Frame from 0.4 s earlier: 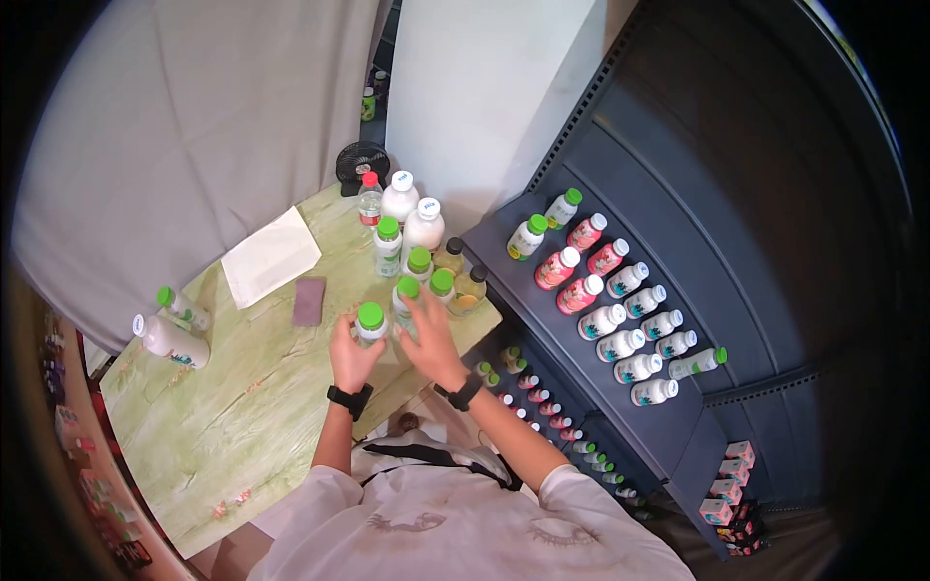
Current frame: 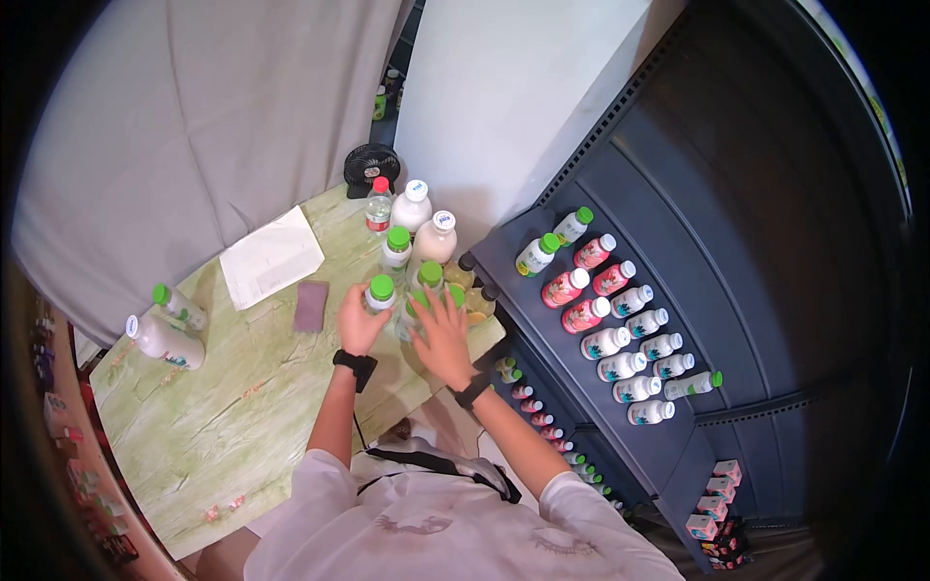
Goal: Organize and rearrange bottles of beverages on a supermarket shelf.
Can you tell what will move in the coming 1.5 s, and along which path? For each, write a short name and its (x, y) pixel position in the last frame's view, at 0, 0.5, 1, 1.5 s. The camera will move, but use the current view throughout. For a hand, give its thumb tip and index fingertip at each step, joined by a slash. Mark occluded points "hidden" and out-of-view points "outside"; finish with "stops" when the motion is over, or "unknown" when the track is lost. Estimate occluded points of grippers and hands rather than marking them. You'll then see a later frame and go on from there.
white bottle with green cap: (378, 296) (394, 278) stops
left hand: (390, 308)/(370, 288) (402, 293)/(388, 269) (394, 298)/(380, 271) (395, 301)/(382, 284)

